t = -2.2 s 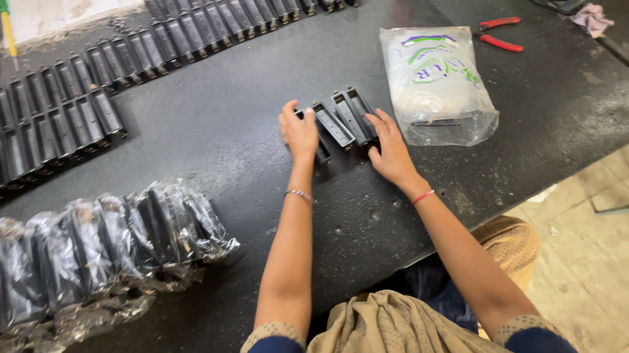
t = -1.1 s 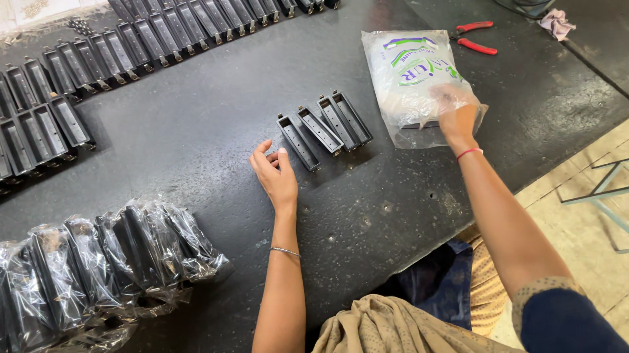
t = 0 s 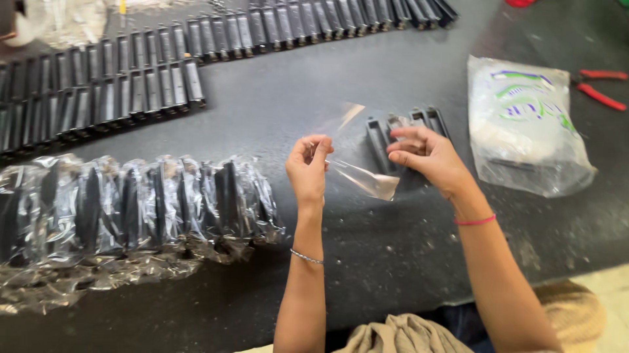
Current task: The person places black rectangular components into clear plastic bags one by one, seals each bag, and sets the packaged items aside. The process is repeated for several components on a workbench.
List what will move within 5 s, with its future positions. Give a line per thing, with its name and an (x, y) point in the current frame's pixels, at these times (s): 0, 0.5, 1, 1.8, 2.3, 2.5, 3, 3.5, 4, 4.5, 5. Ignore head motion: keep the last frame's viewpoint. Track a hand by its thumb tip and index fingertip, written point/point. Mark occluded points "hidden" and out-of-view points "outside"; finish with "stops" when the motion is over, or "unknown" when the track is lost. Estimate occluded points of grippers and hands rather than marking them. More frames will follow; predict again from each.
small clear plastic bag: (362, 155) (351, 205) (362, 199) (362, 208) (365, 209) (363, 197) (376, 206) (365, 212) (350, 223) (319, 225) (326, 204)
left hand: (327, 141)/(326, 140) (322, 137)/(300, 121) (344, 153)/(343, 151) (340, 151)/(341, 150) (347, 152)/(349, 154) (333, 148)/(333, 146) (348, 145)/(346, 162) (339, 145)/(340, 156) (322, 140)/(317, 162) (337, 143)/(337, 160) (354, 165)/(369, 167)
right hand: (395, 155)/(394, 136) (357, 152)/(354, 154) (359, 154)/(361, 153) (360, 161)/(360, 159) (370, 146)/(368, 154) (371, 151)/(373, 148) (367, 148)/(368, 158) (373, 149)/(359, 153) (370, 166)/(367, 181) (363, 189)/(346, 190) (368, 184)/(346, 177)

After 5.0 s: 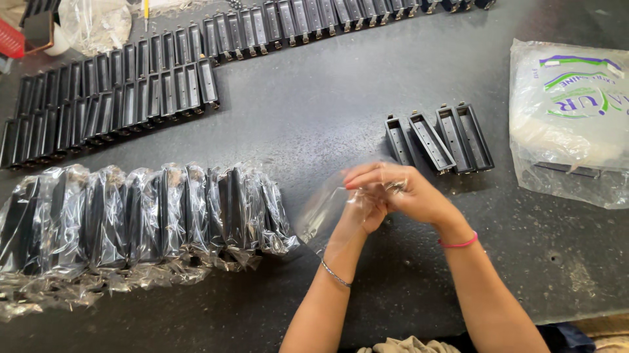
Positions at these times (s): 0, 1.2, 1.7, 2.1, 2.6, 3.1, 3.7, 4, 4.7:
small clear plastic bag: (336, 214) (442, 145) (360, 178) (330, 160) (324, 160) (305, 155) (306, 154) (305, 158) (337, 157)
black rectangular component: (400, 144) (400, 144) (400, 144) (400, 144) (400, 144) (397, 149) (383, 188) (390, 199) (375, 171)
left hand: (370, 170)/(387, 172) (435, 206)/(429, 222) (327, 155)/(325, 151) (343, 177)/(314, 136) (359, 179)/(357, 145) (334, 163)/(333, 145) (342, 159)/(341, 142) (342, 157)/(338, 143) (377, 167)/(371, 144)
right hand: (380, 195)/(355, 188) (399, 149)/(417, 113) (342, 208)/(342, 152) (345, 208)/(346, 154) (353, 200)/(352, 157) (394, 168)/(400, 151) (394, 182)/(386, 179) (398, 189)/(390, 187) (379, 171)/(371, 156)

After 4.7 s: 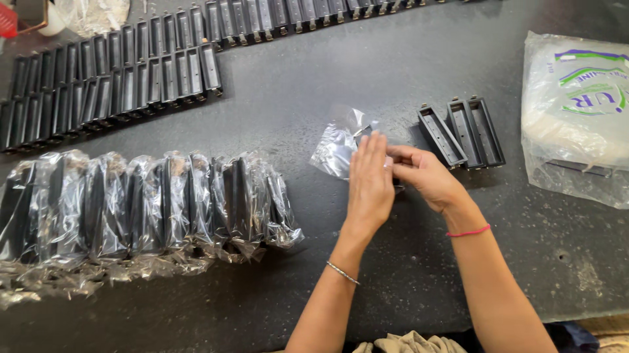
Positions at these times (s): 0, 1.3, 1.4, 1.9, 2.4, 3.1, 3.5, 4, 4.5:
small clear plastic bag: (346, 149) (366, 153) (370, 154) (377, 188) (371, 195) (376, 171) (370, 175) (371, 186) (371, 192)
black rectangular component: (385, 165) (357, 168) (361, 170) (377, 190) (370, 192) (373, 169) (371, 175) (372, 186) (369, 190)
left hand: (387, 160)/(381, 136) (352, 164)/(367, 149) (359, 161)/(362, 154) (377, 167)/(367, 171) (366, 161)/(355, 161) (338, 139)/(325, 131) (367, 155)/(355, 153) (366, 161)/(372, 146) (379, 164)/(374, 139)
right hand: (389, 165)/(380, 149) (410, 158)/(397, 154) (416, 152)/(404, 148) (420, 143)/(412, 137) (390, 167)/(388, 160) (391, 157)/(385, 147) (385, 164)/(378, 156) (385, 166)/(377, 153) (385, 175)/(373, 163)

